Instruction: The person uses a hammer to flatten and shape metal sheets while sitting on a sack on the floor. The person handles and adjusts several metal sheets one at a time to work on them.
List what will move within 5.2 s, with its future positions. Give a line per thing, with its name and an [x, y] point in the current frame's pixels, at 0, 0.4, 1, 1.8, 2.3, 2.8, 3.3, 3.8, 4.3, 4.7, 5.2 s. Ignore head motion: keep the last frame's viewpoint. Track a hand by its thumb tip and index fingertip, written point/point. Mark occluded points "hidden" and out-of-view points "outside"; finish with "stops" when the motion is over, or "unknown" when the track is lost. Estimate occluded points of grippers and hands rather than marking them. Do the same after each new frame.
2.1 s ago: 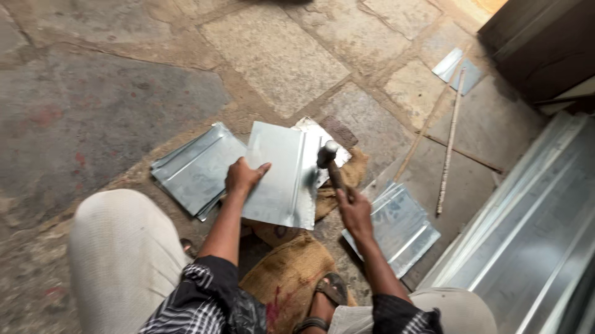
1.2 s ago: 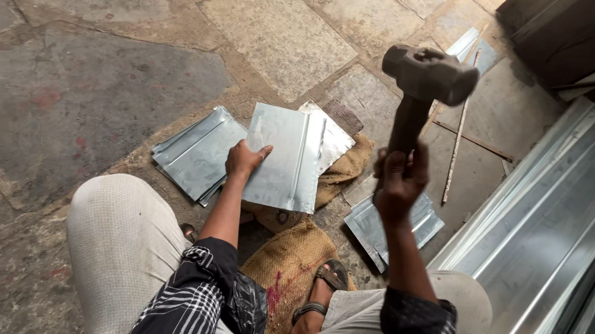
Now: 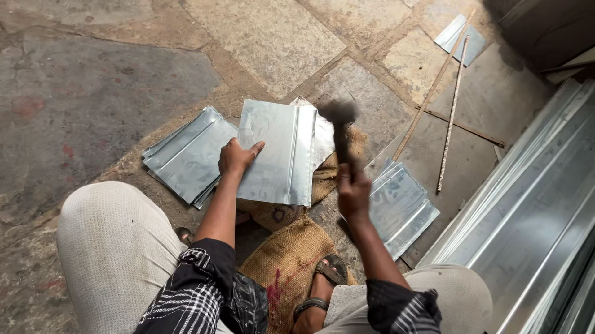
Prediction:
hammer with wooden handle: [341, 141] [330, 151] [323, 157] [397, 93] [342, 133] [335, 151] [345, 133] [375, 95] [371, 103] [347, 122] [330, 133]
ridged galvanized metal sheet: [276, 153] [277, 153] [274, 152] [275, 168] [278, 171] stops
left hand: [266, 145]/[242, 146] [266, 146]/[242, 148] [265, 144]/[242, 146] [264, 161]/[241, 163] [266, 163]/[241, 164] [265, 165]/[241, 165] stops
right hand: [344, 164]/[342, 158] [336, 171]/[333, 167] [336, 174]/[335, 168] [392, 143]/[389, 121] [350, 161]/[347, 155] [345, 166]/[342, 161] [341, 156]/[342, 147] [364, 133]/[365, 117] [363, 138]/[363, 127] [351, 148]/[351, 141] [337, 157]/[335, 154]

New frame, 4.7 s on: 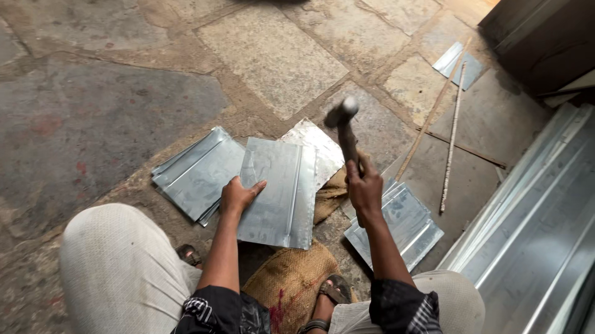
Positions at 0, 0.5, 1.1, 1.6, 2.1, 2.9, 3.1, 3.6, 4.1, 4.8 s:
hammer with wooden handle: [347, 139] [331, 149] [340, 149] [344, 150] [349, 154] [341, 158] [335, 166] [334, 164] [331, 160] [342, 155]
ridged galvanized metal sheet: [277, 193] [280, 190] [279, 191] [277, 188] [282, 182] stops
right hand: [351, 164]/[351, 157] [338, 173]/[336, 170] [344, 172]/[346, 164] [349, 175]/[347, 167] [353, 178]/[352, 171] [342, 182]/[343, 172] [340, 186]/[341, 179] [341, 189]/[341, 180] [336, 181]/[336, 175] [341, 177]/[342, 170]

